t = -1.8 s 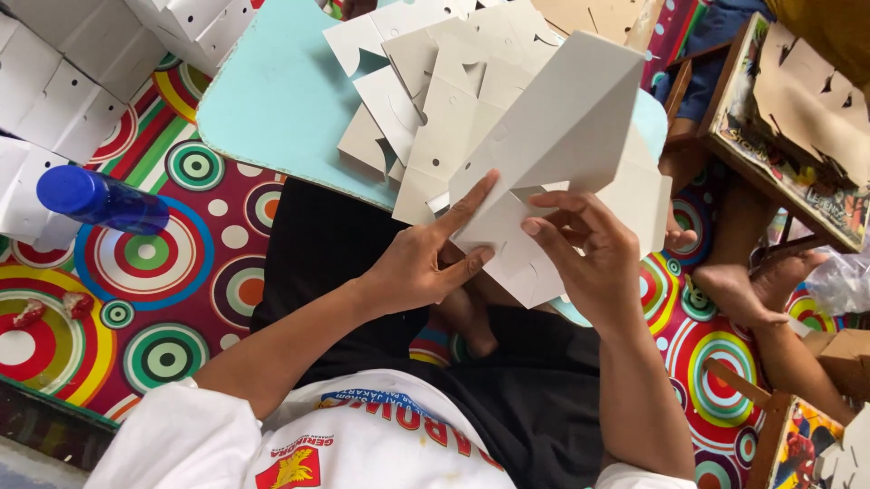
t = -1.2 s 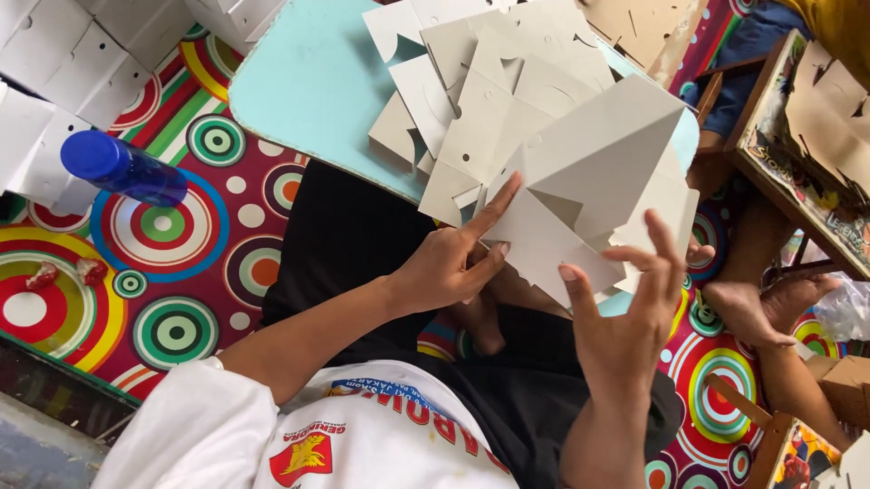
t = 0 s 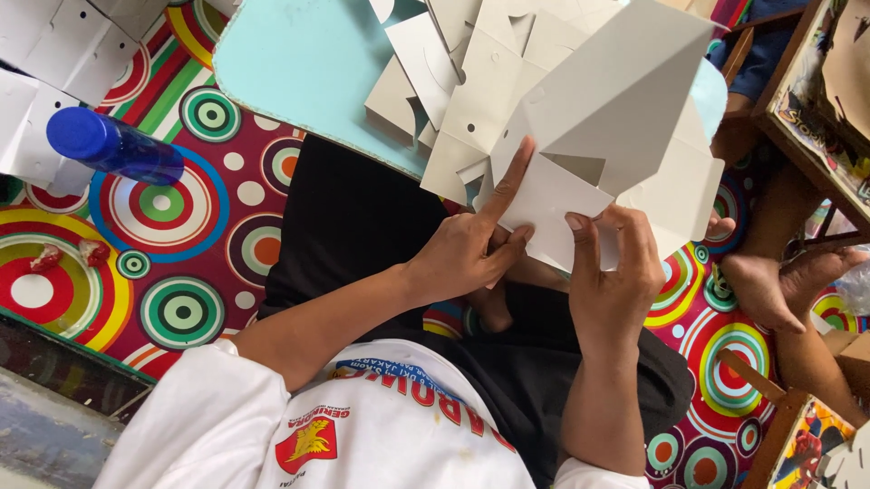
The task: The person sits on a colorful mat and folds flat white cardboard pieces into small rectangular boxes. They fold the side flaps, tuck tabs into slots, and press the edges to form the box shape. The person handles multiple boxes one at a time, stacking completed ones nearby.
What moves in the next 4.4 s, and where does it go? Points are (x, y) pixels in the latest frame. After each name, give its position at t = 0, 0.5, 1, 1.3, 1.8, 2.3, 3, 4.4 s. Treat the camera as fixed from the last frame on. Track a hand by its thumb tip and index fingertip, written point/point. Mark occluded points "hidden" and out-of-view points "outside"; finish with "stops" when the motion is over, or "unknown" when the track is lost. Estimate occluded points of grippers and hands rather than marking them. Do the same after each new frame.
white cardboard box: (591, 133) (595, 131) (600, 141) (604, 137) (600, 129) (597, 132) (594, 134) (564, 149)
left hand: (530, 240)/(533, 144) (528, 244)/(534, 145) (521, 245)/(534, 159) (521, 248)/(538, 161) (514, 249)/(535, 166) (509, 246)/(530, 169) (486, 242)/(504, 170) (484, 240)/(490, 164)
right hand: (581, 216)/(593, 207) (586, 220)/(595, 209) (574, 234)/(584, 225) (579, 228)/(590, 220) (572, 223)/(583, 222) (551, 233)/(563, 195) (534, 228)/(535, 196) (628, 154)/(657, 97)

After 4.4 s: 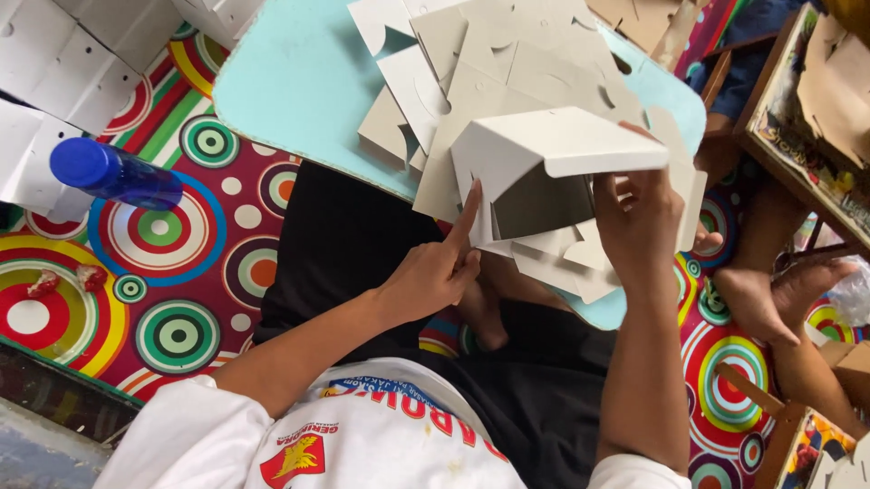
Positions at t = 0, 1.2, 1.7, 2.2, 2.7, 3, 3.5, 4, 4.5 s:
white cardboard box: (546, 171) (574, 187) (542, 181) (528, 184) (534, 173) (539, 168) (539, 167) (539, 161) (535, 160)
left hand: (473, 259)/(477, 187) (496, 255)/(492, 184) (486, 253)/(484, 184) (479, 266)/(478, 190) (480, 259)/(477, 186) stops
right hand: (609, 175)/(632, 122) (529, 217)/(510, 191) (508, 191)/(522, 190) (465, 257)/(479, 170) (531, 224)/(501, 182) (514, 238)/(514, 164) (528, 215)/(517, 162) (502, 207)/(492, 159) (520, 185)/(504, 150)

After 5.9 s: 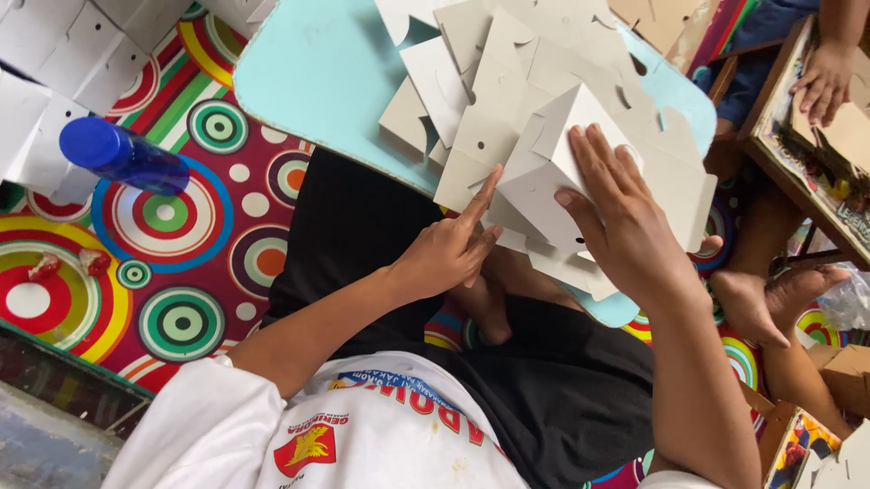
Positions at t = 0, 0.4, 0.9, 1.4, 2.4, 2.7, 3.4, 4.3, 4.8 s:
white cardboard box: (568, 168) (569, 169) (561, 166) (568, 162) (572, 160) (571, 164) (563, 169) (562, 152) (563, 150)
left hand: (501, 234)/(499, 166) (486, 223)/(501, 172) (494, 208)/(545, 174) (509, 215)/(569, 181) (520, 212)/(574, 174) (520, 208)/(582, 171) (501, 221)/(567, 183) (473, 225)/(536, 197) (472, 234)/(541, 200)
right hand: (564, 196)/(571, 132) (577, 186)/(568, 135) (570, 188)/(568, 136) (581, 178)/(579, 132) (578, 182)/(591, 125) (585, 176)/(585, 129) (574, 188)/(566, 144) (526, 172)/(522, 120) (539, 170)/(522, 125)

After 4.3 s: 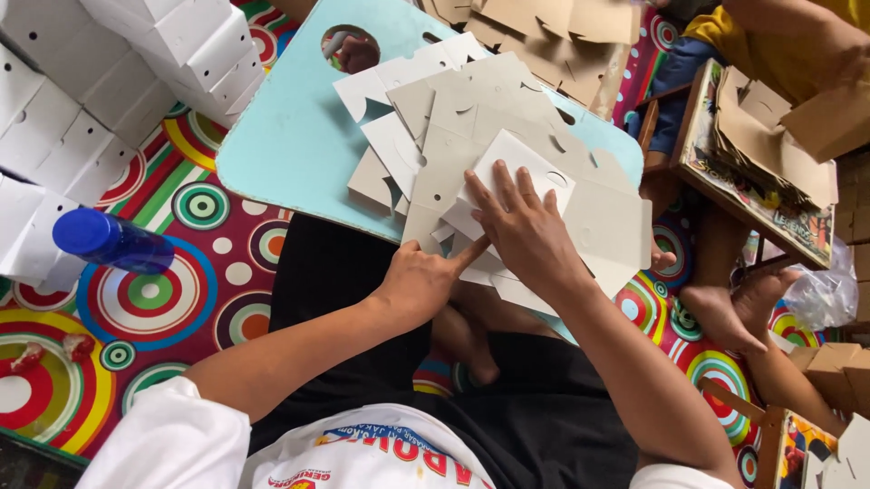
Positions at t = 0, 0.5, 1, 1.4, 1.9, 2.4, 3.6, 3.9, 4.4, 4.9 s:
white cardboard box: (506, 196) (506, 193) (510, 193) (509, 194) (511, 192) (512, 188) (513, 182) stops
right hand: (477, 216)/(467, 173) (487, 212)/(468, 177) (466, 210)/(460, 179) (497, 218)/(462, 183) (468, 221)/(459, 175) (479, 227)/(477, 175) (495, 224)/(492, 171) (505, 218)/(489, 171) (496, 214)/(482, 172) (525, 231)/(511, 186)

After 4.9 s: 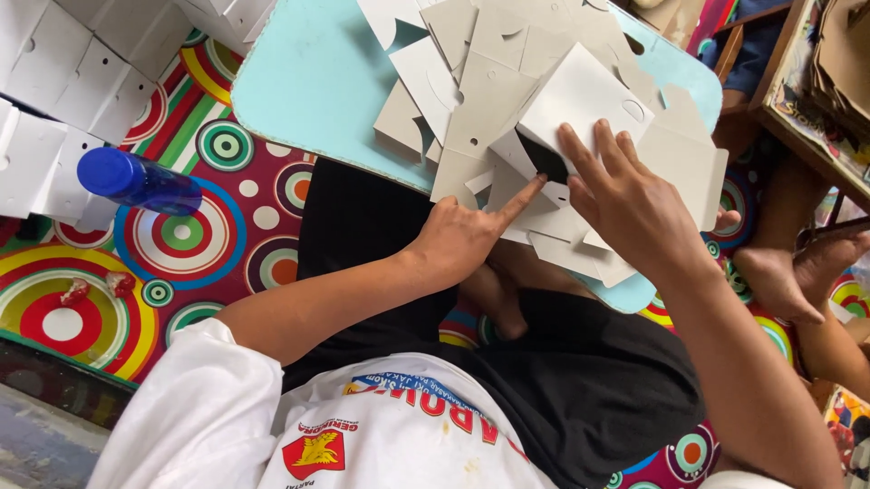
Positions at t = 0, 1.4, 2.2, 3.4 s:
left hand: (471, 215)/(538, 182) (490, 216)/(556, 177) (492, 214)/(561, 177) (497, 205)/(560, 169)
right hand: (575, 185)/(565, 130) (609, 175)/(605, 136) (586, 189)/(576, 163) (619, 167)/(615, 155)

